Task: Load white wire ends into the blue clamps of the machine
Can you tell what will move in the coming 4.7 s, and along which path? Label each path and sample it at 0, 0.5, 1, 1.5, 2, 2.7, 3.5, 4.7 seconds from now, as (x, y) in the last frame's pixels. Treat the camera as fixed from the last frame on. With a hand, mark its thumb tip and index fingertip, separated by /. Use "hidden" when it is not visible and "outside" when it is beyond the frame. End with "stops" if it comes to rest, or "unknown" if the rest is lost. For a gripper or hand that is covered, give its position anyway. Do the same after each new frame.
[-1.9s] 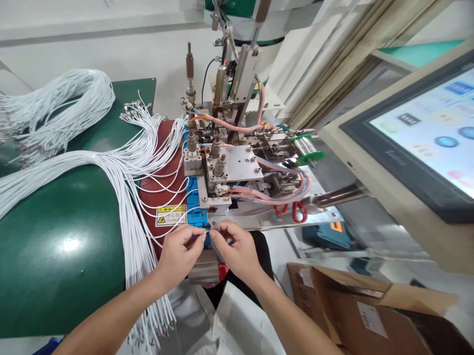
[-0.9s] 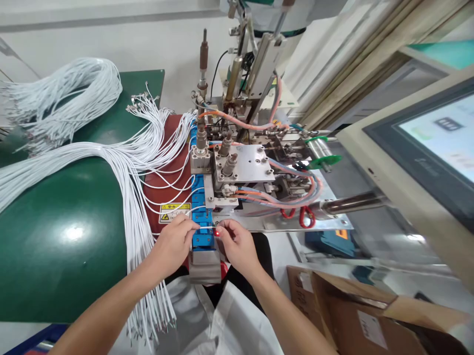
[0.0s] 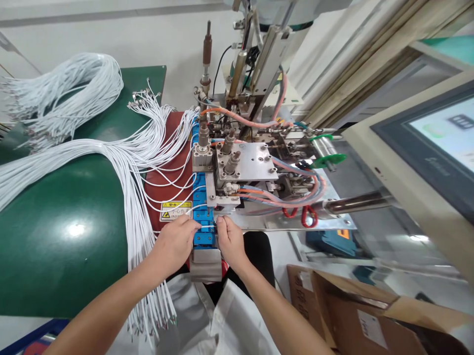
white cable: (194, 227) (185, 235) (186, 235) (185, 240) (187, 242) (182, 232) stops
left hand: (193, 228)/(201, 230) (187, 257)/(197, 255) (175, 244)/(186, 241) (174, 245)/(186, 241) (175, 244)/(186, 240) (166, 295)/(163, 291) (204, 260)/(213, 257) (213, 245)/(218, 249)
right hand: (219, 218)/(221, 233) (247, 214)/(239, 226) (262, 228)/(255, 243) (263, 236)/(256, 254) (279, 244)/(268, 262) (289, 249)/(277, 265) (226, 267)/(223, 261) (229, 243)/(221, 248)

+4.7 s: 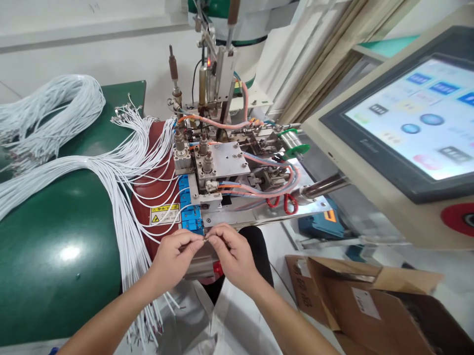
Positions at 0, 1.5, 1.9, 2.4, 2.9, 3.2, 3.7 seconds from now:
white cable: (154, 240) (154, 241) (153, 239) (150, 242) (152, 241) (152, 241) (179, 228)
left hand: (200, 241)/(206, 244) (199, 244)/(203, 248) (195, 237)/(196, 242) (197, 242)/(197, 248) (197, 237)/(199, 242) (197, 236)/(199, 222) (186, 228)/(191, 229)
right hand: (213, 236)/(207, 242) (206, 238)/(203, 243) (200, 231)/(198, 238) (204, 235)/(205, 243) (203, 229)/(202, 233) (206, 231)/(202, 235) (209, 224)/(207, 228)

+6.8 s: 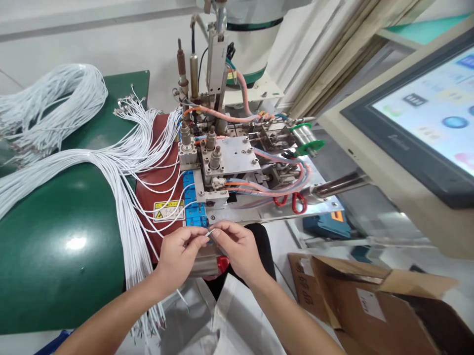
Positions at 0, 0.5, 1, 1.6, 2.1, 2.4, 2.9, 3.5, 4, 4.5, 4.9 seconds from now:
white cable: (157, 233) (160, 228) (157, 235) (157, 234) (155, 238) (184, 227) (184, 226) (185, 225) (168, 226) stops
white cable: hidden hidden hidden hidden hidden hidden hidden hidden (154, 271) (156, 238) (159, 240)
left hand: (204, 236)/(207, 233) (203, 233)/(204, 235) (203, 236)/(205, 237) (202, 234)/(200, 234) (202, 232)/(205, 227) (190, 225)/(197, 225) (188, 225)/(194, 227) (188, 227)/(195, 226) (172, 308)/(173, 318) (198, 233)/(204, 225) (208, 239)/(214, 238)
right hand: (212, 230)/(211, 233) (209, 228)/(209, 235) (211, 232)/(212, 240) (207, 229)/(207, 239) (213, 229)/(211, 235) (213, 222)/(212, 228) (211, 215)/(214, 228) (216, 211)/(219, 225) (239, 210)/(232, 225) (228, 234)/(216, 235) (218, 234)/(216, 239)

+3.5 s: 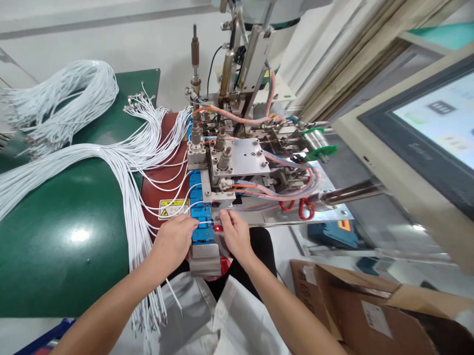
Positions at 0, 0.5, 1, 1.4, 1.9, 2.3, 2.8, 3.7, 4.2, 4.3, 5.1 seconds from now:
white cable: (190, 224) (174, 213) stops
white cable: hidden (158, 267) (163, 234) (166, 237) (166, 235) (165, 240) (163, 238) (188, 223) (189, 224) (189, 225) (173, 221)
left hand: (193, 225)/(200, 226) (174, 305)/(175, 314) (204, 232)/(210, 225) (214, 239)/(219, 239) (209, 233)/(212, 234) (210, 241)/(216, 247) (208, 233)/(208, 236) (190, 223)/(198, 224) (191, 224)/(199, 223) (191, 225)/(198, 224) (178, 297)/(171, 311)
right hand: (222, 211)/(223, 226) (246, 212)/(237, 227) (235, 235)/(222, 235) (224, 234)/(222, 239) (220, 232)/(217, 238) (221, 238)/(219, 245) (217, 232)/(215, 239) (216, 221)/(216, 228) (215, 214)/(219, 227) (216, 213)/(219, 228) (240, 218)/(236, 235)

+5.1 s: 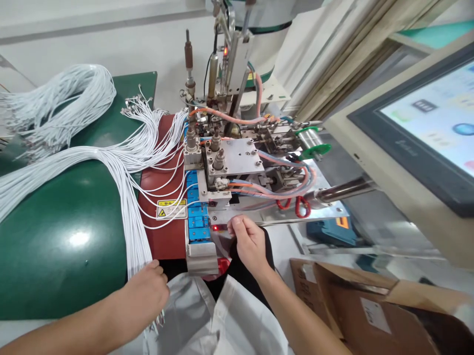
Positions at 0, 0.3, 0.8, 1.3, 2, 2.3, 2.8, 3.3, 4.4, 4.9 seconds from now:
white cable: (151, 258) (153, 252) (159, 237) (161, 240) (162, 235) (163, 234) (157, 244) (161, 238) (187, 223) (186, 223)
right hand: (235, 217)/(232, 233) (233, 223)/(225, 235) (224, 243)/(222, 249) (218, 235)/(216, 239) (215, 231)/(213, 235) (213, 231)/(211, 236) (214, 237)/(213, 244) (215, 232)/(213, 236) (215, 222)/(214, 227) (212, 215)/(216, 228)

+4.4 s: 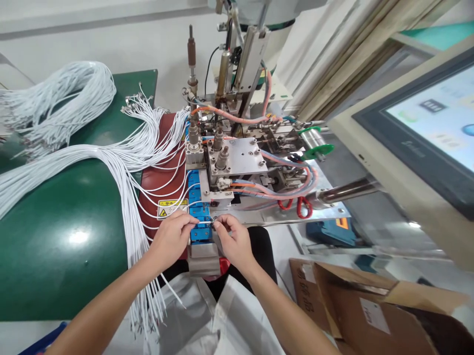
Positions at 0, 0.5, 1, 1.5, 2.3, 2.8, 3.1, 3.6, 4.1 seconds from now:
white cable: (188, 224) (187, 224) (188, 224) (172, 224) stops
white cable: hidden hidden hidden hidden (167, 232) (168, 229) (168, 223) (167, 225) (158, 238)
right hand: (217, 222)/(215, 227) (214, 215)/(218, 229) (222, 212)/(222, 226) (245, 214)/(236, 229) (226, 228)/(220, 230) (221, 228)/(218, 232) (218, 227)/(216, 231) (216, 226)/(215, 231) (217, 235)/(216, 242)

